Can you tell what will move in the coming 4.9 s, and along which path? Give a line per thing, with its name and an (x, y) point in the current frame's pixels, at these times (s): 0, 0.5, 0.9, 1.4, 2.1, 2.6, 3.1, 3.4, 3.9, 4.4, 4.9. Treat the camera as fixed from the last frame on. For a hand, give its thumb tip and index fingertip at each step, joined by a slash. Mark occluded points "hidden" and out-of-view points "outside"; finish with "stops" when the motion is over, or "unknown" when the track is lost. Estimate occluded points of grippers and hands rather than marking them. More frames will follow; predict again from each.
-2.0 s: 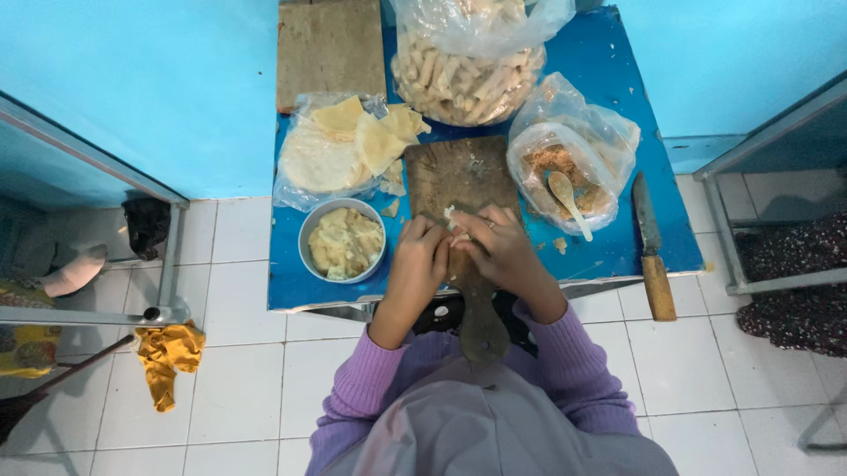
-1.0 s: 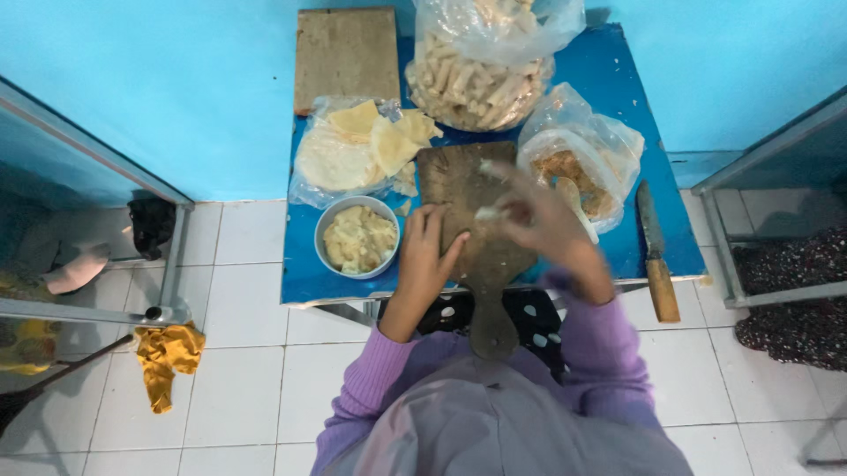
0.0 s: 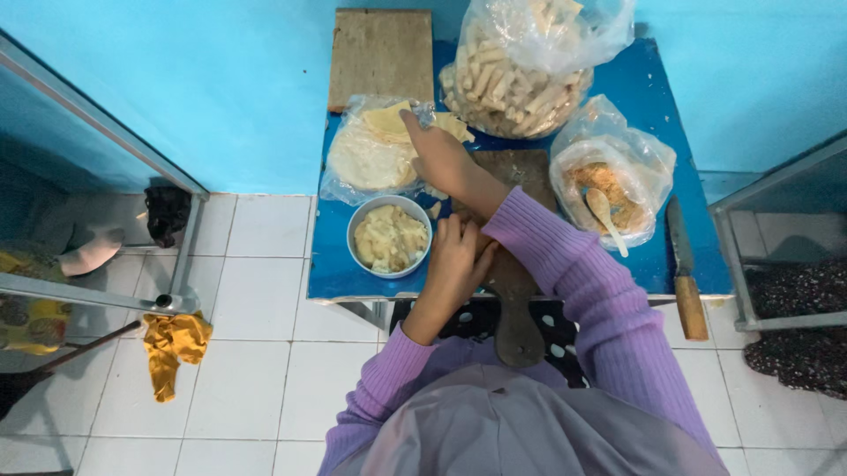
stack of yellow wrapper wedges: (383, 122) (383, 122) (393, 113) (458, 124) (507, 226) (481, 254) (467, 260) (466, 259) (466, 255) (477, 250) (474, 265)
torn pale wrapper piece: (422, 128) (419, 103) (443, 130) hidden hidden hidden hidden hidden hidden hidden hidden
thin translucent wrapper wedge: hidden hidden hidden hidden hidden (513, 240) (522, 173) (507, 183) (517, 180) stops
thin translucent wrapper wedge: hidden hidden hidden hidden hidden hidden hidden hidden hidden (488, 232) (548, 178)
left hand: (491, 247)/(477, 225) (490, 247)/(478, 220) (484, 253)/(473, 227) (484, 247)/(472, 226) (493, 250)/(485, 217) (495, 267)/(472, 238) (462, 261)/(449, 241) (460, 261)/(448, 241) (443, 256)/(446, 238) (470, 270)/(465, 237) (453, 265)/(450, 241)
right hand: (412, 159)/(401, 102) (426, 111)/(419, 54) (382, 130)/(354, 80) (467, 137)/(463, 78) (514, 257)/(533, 229) (508, 262)/(530, 226) (522, 204)/(526, 176) (512, 213)/(510, 179) (504, 233)/(515, 201) (494, 267)/(497, 230) (557, 196)/(578, 165)

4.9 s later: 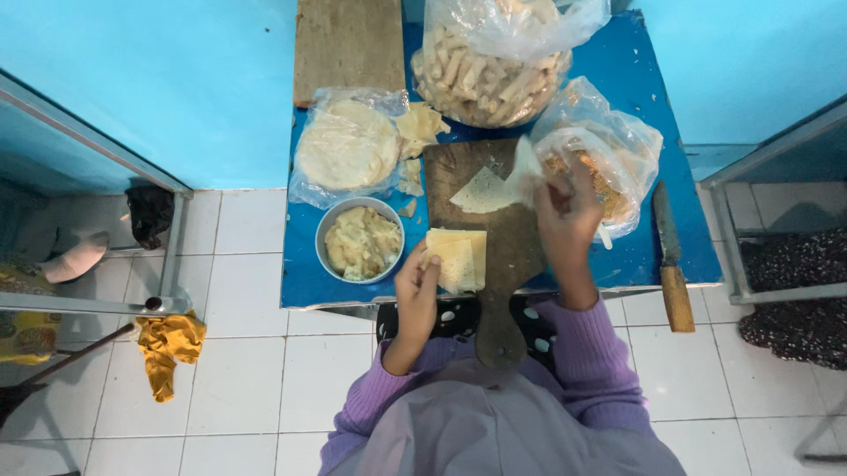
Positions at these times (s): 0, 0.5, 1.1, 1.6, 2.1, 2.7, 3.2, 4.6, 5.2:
thin translucent wrapper wedge: (524, 172) (479, 199) (483, 190) stops
thin translucent wrapper wedge: hidden hidden (466, 235) (481, 188) (473, 212) (481, 204) stops
thin translucent wrapper wedge: hidden hidden hidden hidden hidden hidden hidden (483, 261) (481, 219)
left hand: (437, 259)/(433, 234) (435, 261)/(434, 236) (445, 260)/(442, 229) (446, 260)/(435, 230) (446, 263)/(434, 231) (453, 268)/(439, 230) (457, 271)/(434, 228) (453, 274)/(435, 238) (428, 269)/(416, 245)
right hand: (539, 185)/(561, 152) (496, 217)/(489, 188) (483, 253)/(483, 222) (502, 211)/(498, 194) (485, 235)/(479, 204) (473, 273)/(482, 238) (477, 265)/(485, 232) (491, 260)/(501, 224) (494, 238)/(495, 217)

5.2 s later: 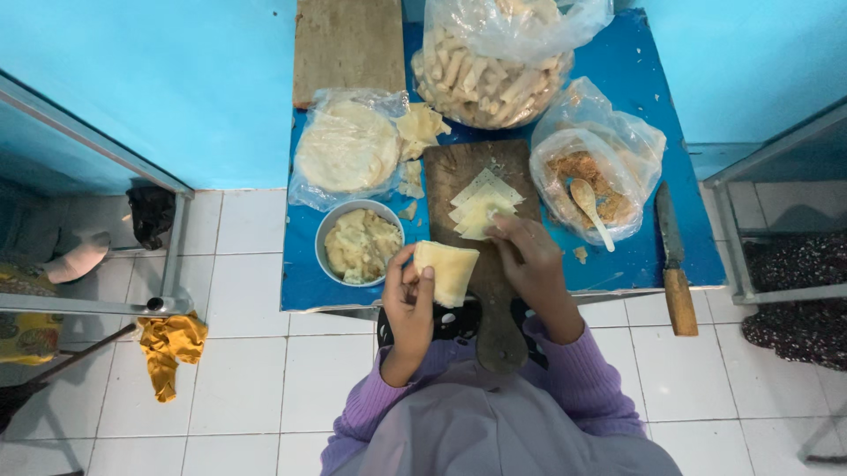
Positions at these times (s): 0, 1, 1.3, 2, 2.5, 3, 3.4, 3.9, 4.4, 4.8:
stack of yellow wrapper wedges: (446, 271) (456, 262) (455, 263) (443, 274) (447, 270) (455, 273) (453, 274) (439, 269) (460, 261) (443, 165)
thin translucent wrapper wedge: hidden hidden hidden (497, 218) (489, 245) stops
thin translucent wrapper wedge: hidden hidden hidden hidden hidden (491, 268) (518, 250) (494, 260) (498, 268) (502, 276)
left hand: (429, 271)/(417, 247) (452, 278)/(438, 243) (458, 278)/(439, 241) (433, 279)/(414, 248) (435, 277)/(418, 242) (454, 278)/(436, 239) (443, 277)/(423, 242) (432, 275)/(410, 240) (443, 280)/(414, 247) (354, 264)/(333, 248)
right hand: (495, 239)/(496, 219) (468, 291)/(482, 259) (477, 284)/(488, 251) (510, 235)/(515, 209) (507, 265)/(506, 238) (491, 270)/(503, 223) (518, 255)/(542, 208) (497, 278)/(490, 250) (476, 258)/(487, 191) (460, 155)/(472, 97)

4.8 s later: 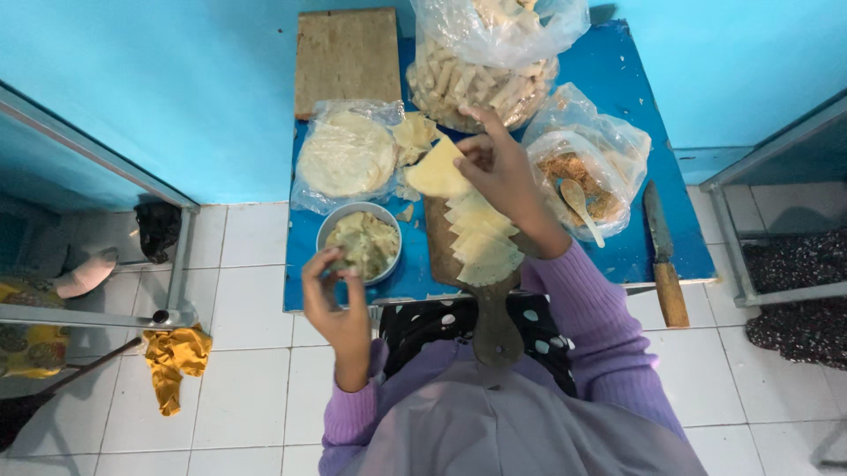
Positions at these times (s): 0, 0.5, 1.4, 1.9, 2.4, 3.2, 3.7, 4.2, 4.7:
bowl of pale yellow paste: (359, 245) (366, 241) (387, 249) (381, 245) (373, 244) stops
left hand: (354, 268)/(334, 252) (399, 272)/(319, 212) (411, 279)/(371, 233) (416, 274)/(358, 233) (424, 282)/(394, 259) (428, 333)/(439, 322) (434, 356)/(432, 350) (375, 274)/(372, 263) (485, 302)/(484, 270)
right hand: (455, 160)/(465, 105) (453, 241)/(417, 221) (432, 281)/(410, 265) (444, 286)/(418, 290) (527, 250)/(500, 226) (553, 277)/(539, 244) (552, 284)/(540, 251) (553, 286)/(539, 252) (518, 271)/(498, 246)

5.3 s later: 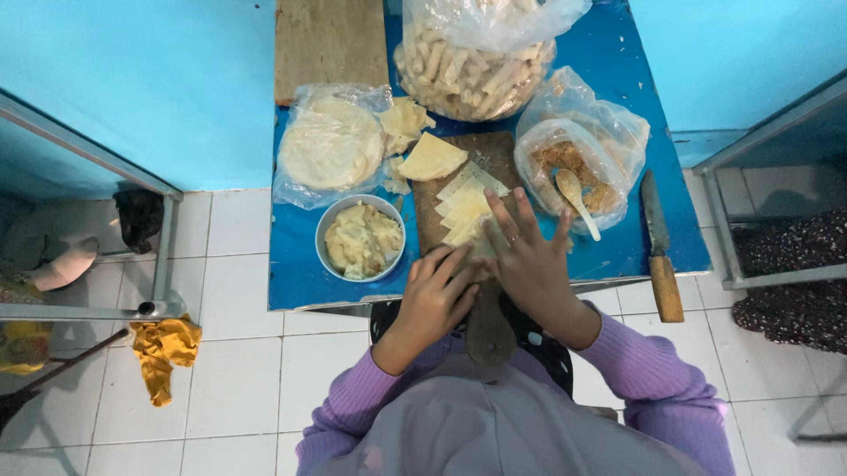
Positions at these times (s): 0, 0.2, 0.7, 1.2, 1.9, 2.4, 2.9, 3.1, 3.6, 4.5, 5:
left hand: (475, 290)/(476, 265) (475, 289)/(478, 264) (476, 287)/(475, 268) (476, 289)/(478, 269) (476, 285)/(476, 269) (475, 277)/(469, 241) (472, 258)/(467, 221) (470, 259)/(467, 222) (472, 258)/(464, 213) stops
right hand: (480, 260)/(488, 223) (488, 263)/(488, 227) (482, 262)/(483, 222) (485, 241)/(476, 206) (490, 254)/(475, 236) (501, 219)/(481, 202) (486, 221)/(473, 194) (482, 238)/(480, 191) (489, 247)/(479, 208) (474, 194)/(479, 154) (491, 202)/(498, 175)

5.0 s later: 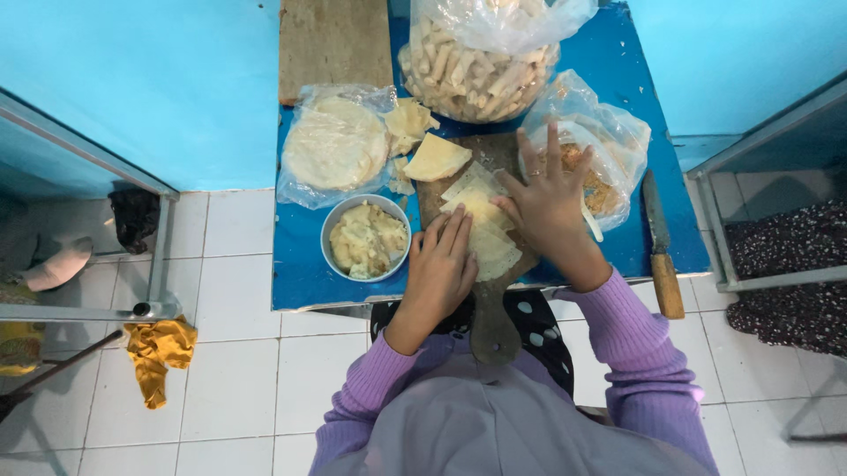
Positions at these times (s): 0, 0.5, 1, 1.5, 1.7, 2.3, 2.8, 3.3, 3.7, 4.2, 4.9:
cream plastic spoon: (588, 216) (579, 200) (609, 185) (600, 190) (610, 200) (605, 205) (509, 252) (507, 251) (606, 199) (586, 194) (586, 194)
left hand: (471, 256)/(467, 215) (467, 272)/(458, 251) (468, 269)/(464, 262) (464, 264)/(452, 251) (467, 276)/(450, 244) (461, 275)/(447, 249) (463, 270)/(448, 252) (467, 266)/(453, 254) (468, 266)/(466, 259) (473, 274)/(479, 256) (476, 280)/(482, 262)
right hand: (493, 203)/(501, 177) (586, 225)/(602, 203) (625, 189)/(635, 180) (614, 209)/(630, 193) (630, 212)/(647, 195) (644, 218)/(661, 207) (553, 255)/(563, 239) (552, 256)/(568, 241) (640, 210)/(658, 197) (508, 265)/(526, 230) (500, 269)/(527, 233)

